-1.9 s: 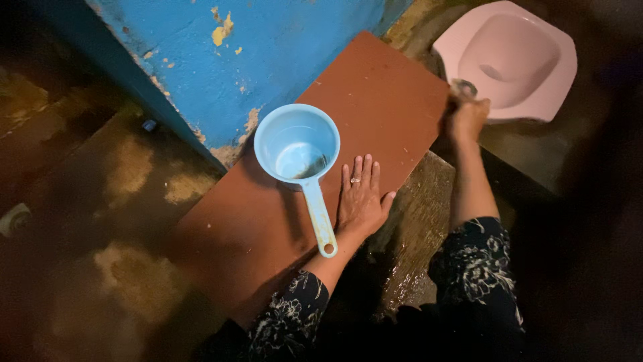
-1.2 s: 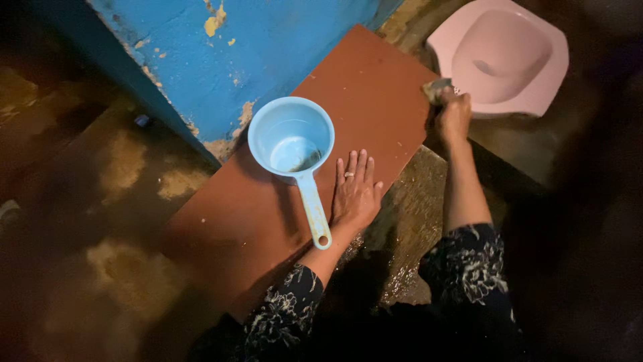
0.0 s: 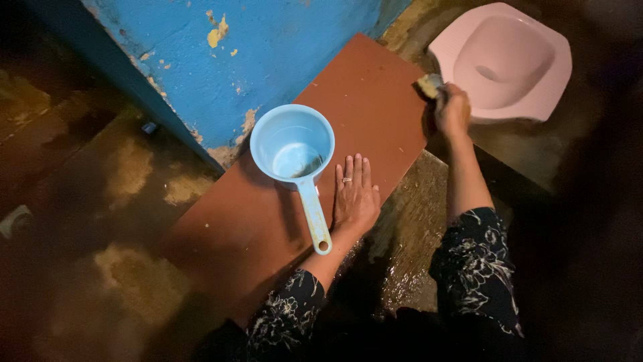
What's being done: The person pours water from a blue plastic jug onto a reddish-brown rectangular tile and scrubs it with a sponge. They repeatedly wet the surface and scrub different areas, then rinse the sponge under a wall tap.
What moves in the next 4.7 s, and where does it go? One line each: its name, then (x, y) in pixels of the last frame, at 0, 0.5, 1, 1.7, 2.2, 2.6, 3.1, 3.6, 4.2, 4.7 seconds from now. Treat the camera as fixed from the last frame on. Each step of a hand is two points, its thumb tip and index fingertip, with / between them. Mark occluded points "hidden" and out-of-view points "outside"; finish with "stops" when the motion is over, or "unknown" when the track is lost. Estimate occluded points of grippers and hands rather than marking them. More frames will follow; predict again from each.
yellow-green sponge: (431, 86) (395, 104) (380, 161) (429, 74) (364, 101) (365, 134) (404, 55) (350, 79) (366, 93) (396, 60)
left hand: (375, 188)/(362, 158) (376, 188)/(363, 158) (377, 187)/(361, 153) (380, 187)/(363, 154) (379, 184)/(365, 155) (381, 181)/(365, 155) (384, 181)/(366, 154) (383, 183)/(366, 157) (386, 180)/(369, 154) (385, 178)/(368, 153)
right hand: (443, 94)/(441, 88) (406, 108)/(400, 102) (394, 166)/(383, 158) (435, 80)/(433, 72) (375, 112)/(365, 102) (381, 134)/(371, 127) (415, 58)/(415, 48) (361, 92)/(351, 79) (382, 91)/(375, 82) (397, 64)/(406, 58)

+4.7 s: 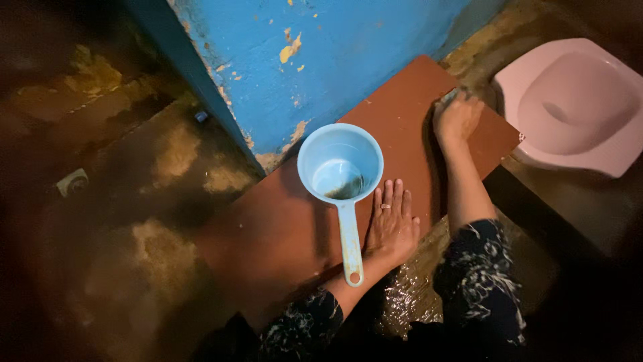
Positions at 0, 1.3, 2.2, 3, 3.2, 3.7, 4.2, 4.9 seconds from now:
blue plastic water jug with long handle: (341, 169) (341, 169) (341, 169) (341, 169) (341, 169) (341, 169) (327, 172) (334, 165)
yellow-green sponge: (449, 97) (399, 152) (435, 166) (408, 207) (398, 214) (450, 169) (429, 166) (329, 246)
left hand: (417, 219)/(403, 189) (412, 220)/(403, 199) (412, 228)/(401, 196) (399, 255)/(398, 220) (390, 260)/(387, 225) (340, 279)/(334, 262) (314, 240)/(313, 211) (317, 213)/(320, 209)
right hand: (449, 101)/(459, 97) (422, 148)/(421, 141) (441, 180)/(436, 170) (411, 219)/(409, 214) (401, 231)/(400, 218) (455, 185)/(458, 174) (440, 181)/(437, 167) (347, 257)/(346, 242)

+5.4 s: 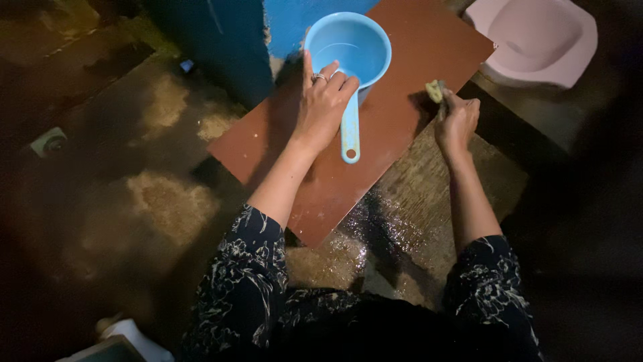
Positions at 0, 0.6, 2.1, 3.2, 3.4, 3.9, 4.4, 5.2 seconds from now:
blue plastic water jug with long handle: (348, 60) (335, 52) (322, 46) (318, 46) (316, 44) (314, 38) (315, 36) (305, 38)
yellow-green sponge: (436, 92) (387, 121) (428, 77) (339, 125) (303, 150) (384, 95) (365, 112) (327, 166)
left hand: (345, 89)/(353, 82) (330, 82)/(334, 75) (319, 77)/(322, 72) (314, 78)/(315, 71) (311, 74)/(313, 70) (307, 68)/(311, 63) (307, 67)/(311, 63) (299, 70)/(303, 63)
right hand: (445, 110)/(448, 95) (401, 136)/(393, 122) (430, 93)/(436, 83) (332, 144)/(327, 135) (320, 164)/(309, 156) (401, 110)/(397, 99) (371, 114)/(382, 113) (341, 157)/(333, 157)

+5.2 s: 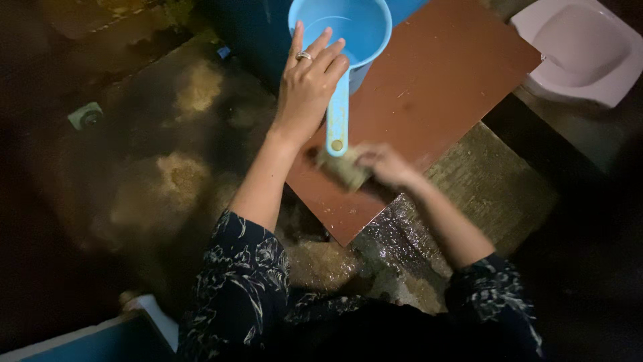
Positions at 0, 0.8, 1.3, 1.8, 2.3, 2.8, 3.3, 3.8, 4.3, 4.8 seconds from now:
blue plastic water jug with long handle: (340, 36) (344, 32) (339, 32) (337, 24) (332, 24) (332, 23) (331, 19) (327, 19) (327, 18) (322, 15)
yellow-green sponge: (345, 168) (442, 59) (359, 95) (355, 144) (426, 56) (421, 65) (414, 75) (407, 86) (374, 109) (300, 165)
left hand: (335, 68)/(340, 62) (342, 68)/(343, 64) (340, 69)/(341, 65) (335, 61)/(337, 60) (330, 57)/(333, 59) (334, 61)/(336, 56) (333, 55)/(335, 52) (328, 54)/(328, 51) (326, 52)/(329, 49) (324, 48)/(327, 46)
right hand: (360, 160)/(352, 159) (451, 58)/(450, 58) (355, 108)/(358, 99) (361, 133)/(354, 132) (429, 58)/(435, 58) (356, 69)/(356, 62) (320, 135)/(319, 134) (417, 98)/(414, 86) (379, 114)/(380, 113) (316, 182)/(300, 164)

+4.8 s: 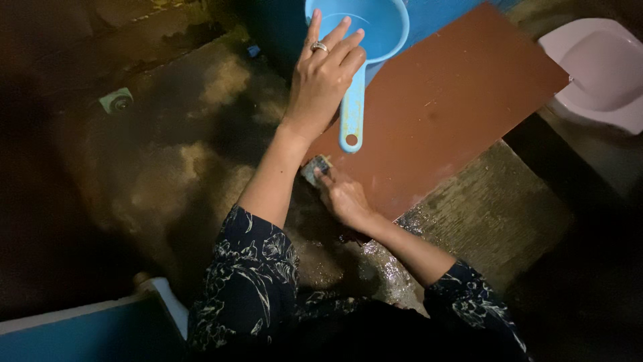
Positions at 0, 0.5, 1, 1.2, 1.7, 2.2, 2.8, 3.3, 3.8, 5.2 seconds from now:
blue plastic water jug with long handle: (357, 31) (351, 32) (342, 29) (342, 28) (339, 24) (337, 24) (337, 28) (339, 25) (318, 42) (392, 116)
yellow-green sponge: (316, 170) (371, 122) (381, 101) (362, 117) (309, 161) (388, 90) hidden hidden (339, 132) (523, 151)
left hand: (354, 61)/(358, 59) (352, 58)/(354, 56) (345, 56)/(348, 53) (344, 53)/(347, 51) (344, 50)/(346, 47) (339, 49)/(342, 49) (342, 51)/(338, 54) (345, 48)/(346, 50) (325, 61)/(324, 68) (391, 137)/(391, 139)
right hand: (330, 187)/(317, 168) (376, 129)/(379, 124) (387, 105)/(391, 98) (356, 121)/(355, 120) (321, 177)/(308, 160) (394, 101)/(397, 96) (320, 128)/(319, 126) (300, 164)/(293, 155) (343, 146)/(340, 137) (521, 163)/(528, 151)

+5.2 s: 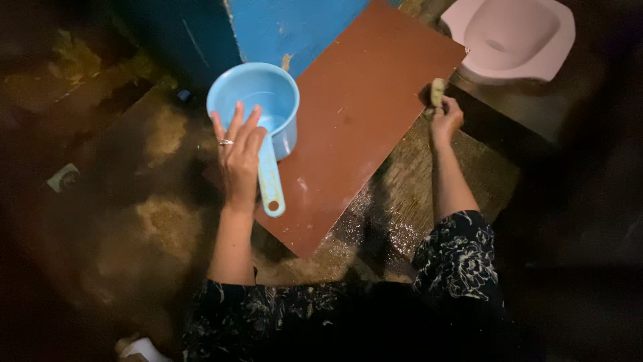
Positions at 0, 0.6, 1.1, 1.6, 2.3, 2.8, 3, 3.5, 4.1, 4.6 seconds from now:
blue plastic water jug with long handle: (255, 113) (294, 119) (294, 116) (295, 113) (293, 108) (292, 107) (290, 108) (289, 108) (280, 110) (279, 109)
yellow-green sponge: (438, 95) (404, 139) (477, 88) (465, 72) (424, 115) (397, 159) (427, 140) (400, 133) (352, 186) (373, 175)
left hand: (264, 132)/(264, 134) (299, 141)/(299, 142) (300, 140)/(300, 139) (298, 141)/(300, 135) (298, 138)/(300, 130) (296, 136)/(300, 126) (293, 138)/(297, 128) (291, 137)/(297, 125) (292, 137)/(300, 116) (288, 136)/(297, 116)
right hand: (441, 107)/(442, 93) (405, 152)/(404, 147) (482, 96)/(490, 88) (457, 82)/(466, 66) (421, 130)/(425, 118) (406, 159)/(404, 157) (432, 141)/(432, 139) (402, 144)/(405, 127) (357, 195)/(357, 186) (379, 187)/(375, 162)

